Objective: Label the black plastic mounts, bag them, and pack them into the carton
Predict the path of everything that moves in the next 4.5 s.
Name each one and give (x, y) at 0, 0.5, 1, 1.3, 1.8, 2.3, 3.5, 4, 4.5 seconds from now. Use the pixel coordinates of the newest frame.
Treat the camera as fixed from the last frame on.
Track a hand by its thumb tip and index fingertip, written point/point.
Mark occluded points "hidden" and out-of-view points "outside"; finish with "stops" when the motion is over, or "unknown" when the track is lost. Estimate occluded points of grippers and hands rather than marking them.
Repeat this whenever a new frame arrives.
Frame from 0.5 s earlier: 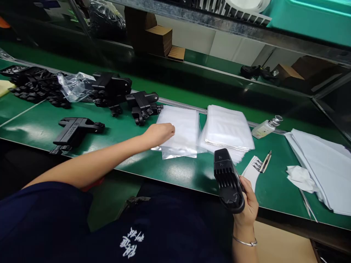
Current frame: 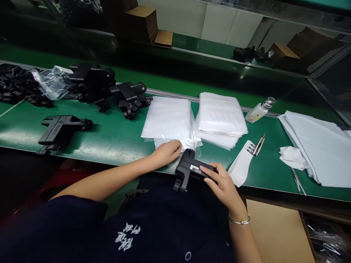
black plastic mount: (192, 169) (198, 153) (198, 144) (200, 146) (176, 148) (194, 175) hidden hidden hidden
clear plastic bag: (178, 137) (178, 142) (186, 125) (190, 141) (202, 163) (196, 165) hidden hidden hidden
black plastic mount: hidden hidden hidden hidden hidden hidden hidden (58, 109) (156, 137)
left hand: (179, 150)/(180, 153) (190, 164)/(189, 168) (187, 148)/(189, 149) (179, 137)/(180, 143) (204, 191)/(217, 185) (188, 166)/(202, 147) (177, 153)/(182, 146) (53, 117)/(36, 109) (168, 144)/(173, 134)
right hand: (206, 178)/(199, 167) (201, 168)/(199, 157) (205, 154)/(211, 146) (207, 153)/(212, 150) (191, 165)/(183, 154) (227, 184)/(226, 164) unknown

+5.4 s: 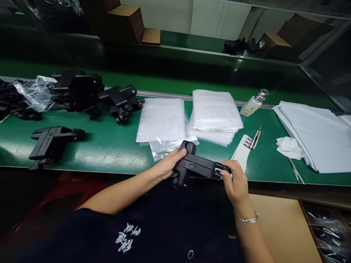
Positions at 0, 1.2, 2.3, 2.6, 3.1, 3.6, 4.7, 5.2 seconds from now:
black plastic mount: (195, 165) (184, 161) (182, 153) (182, 154) (184, 154) (179, 141) (201, 164) (191, 164)
left hand: (187, 150)/(190, 150) (172, 164)/(171, 146) (164, 141)/(172, 137) (165, 141)/(172, 138) (167, 141)/(173, 139) (159, 127)/(172, 134) (182, 172)/(189, 145) (180, 147)/(187, 155)
right hand: (222, 169)/(219, 163) (215, 158)/(205, 156) (203, 156)/(201, 152) (200, 157)/(200, 152) (204, 156)/(202, 151) (183, 182)/(181, 168) (226, 174)/(220, 155) (199, 172)/(208, 163)

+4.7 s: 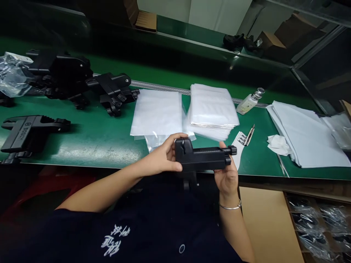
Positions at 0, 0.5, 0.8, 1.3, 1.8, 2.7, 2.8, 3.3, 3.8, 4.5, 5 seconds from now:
black plastic mount: (200, 159) (189, 158) (180, 156) (179, 143) (177, 142) (177, 142) (177, 142) (177, 142) (183, 147) stops
white label backing strip: (238, 148) (238, 148) (238, 148) (229, 151) (220, 160) (224, 160) (224, 160) (230, 154) (239, 158) stops
small printed label: hidden hidden hidden hidden (234, 142) (234, 138) (232, 137) (254, 150) (196, 149) (185, 148) (184, 148)
left hand: (183, 165)/(189, 139) (178, 141)/(185, 149) (179, 136)/(183, 144) (182, 130)/(181, 123) (236, 145)/(234, 140) (223, 149)/(234, 136) (222, 157)/(231, 144) (229, 178)/(238, 161) (174, 139)/(180, 133) (177, 142)/(183, 137) (177, 142)/(183, 137)
right hand: (225, 168)/(218, 150) (199, 165)/(207, 157) (196, 166)/(203, 150) (239, 148)/(239, 142) (236, 157)/(237, 150) (233, 153)/(245, 143) (232, 152)/(243, 142) (257, 157)/(255, 154) (202, 148)/(200, 153) (189, 143)/(190, 149) (189, 144)/(190, 149)

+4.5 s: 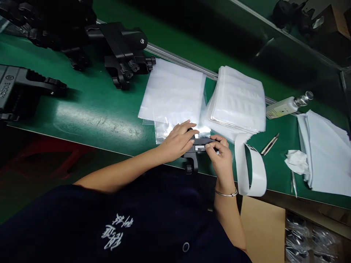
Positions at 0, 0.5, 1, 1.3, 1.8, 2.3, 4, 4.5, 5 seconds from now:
black plastic mount: (197, 146) (197, 146) (199, 147) (201, 148) (198, 149) (200, 151) (243, 172) (223, 188) (200, 206)
small printed label: (200, 148) (199, 149) (199, 149) (201, 150) (198, 150) (200, 155) hidden hidden (212, 187)
clear plastic bag: (175, 131) (175, 131) (175, 131) (175, 131) (175, 131) (175, 131) (187, 144) (186, 147) (189, 146)
left hand: (193, 140)/(199, 135) (193, 140)/(199, 134) (191, 157)/(197, 153) (194, 160)/(199, 156) (192, 144)/(198, 137) (170, 132)/(176, 124) (182, 147)/(185, 145) (174, 144)/(170, 146) (178, 145)/(178, 147)
right hand: (207, 145)/(205, 150) (206, 145)/(205, 151) (210, 151)/(210, 139) (207, 152)/(209, 137) (206, 155)/(208, 139) (210, 168)/(204, 159) (250, 191)/(242, 169) unknown

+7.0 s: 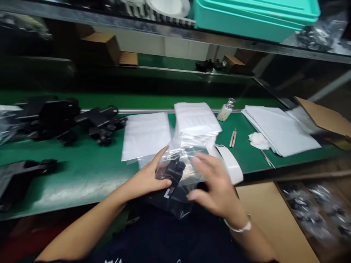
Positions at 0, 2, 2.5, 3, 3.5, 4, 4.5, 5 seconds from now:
black plastic mount: (19, 179) hidden outside (159, 168) (181, 170) (182, 167) (181, 170) (176, 177)
left hand: (168, 181)/(165, 146) (164, 149)/(166, 139) (14, 176)/outside unknown

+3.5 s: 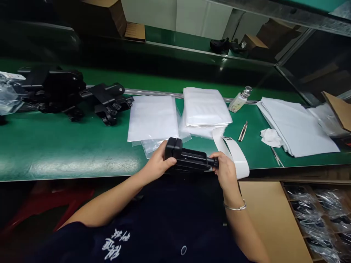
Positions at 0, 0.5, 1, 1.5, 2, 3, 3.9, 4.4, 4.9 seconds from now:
black plastic mount: (188, 158) (185, 156) (179, 158) (182, 164) (178, 154) (173, 154) (185, 155) (192, 156) (181, 156)
left hand: (178, 157)/(178, 143) (180, 164)/(179, 142) (176, 169)/(178, 145) (174, 179)/(172, 152) (164, 145)/(168, 140) (165, 146)/(167, 137) (186, 153)/(186, 129) (179, 173)/(187, 140) (169, 146)/(175, 153)
right hand: (216, 155)/(208, 159) (213, 159)/(213, 150) (211, 163)/(212, 153) (206, 156)/(200, 156) (201, 157)/(199, 152) (199, 152)/(197, 149) (206, 148)/(196, 150) (211, 162)/(210, 149) (204, 155)/(203, 153)

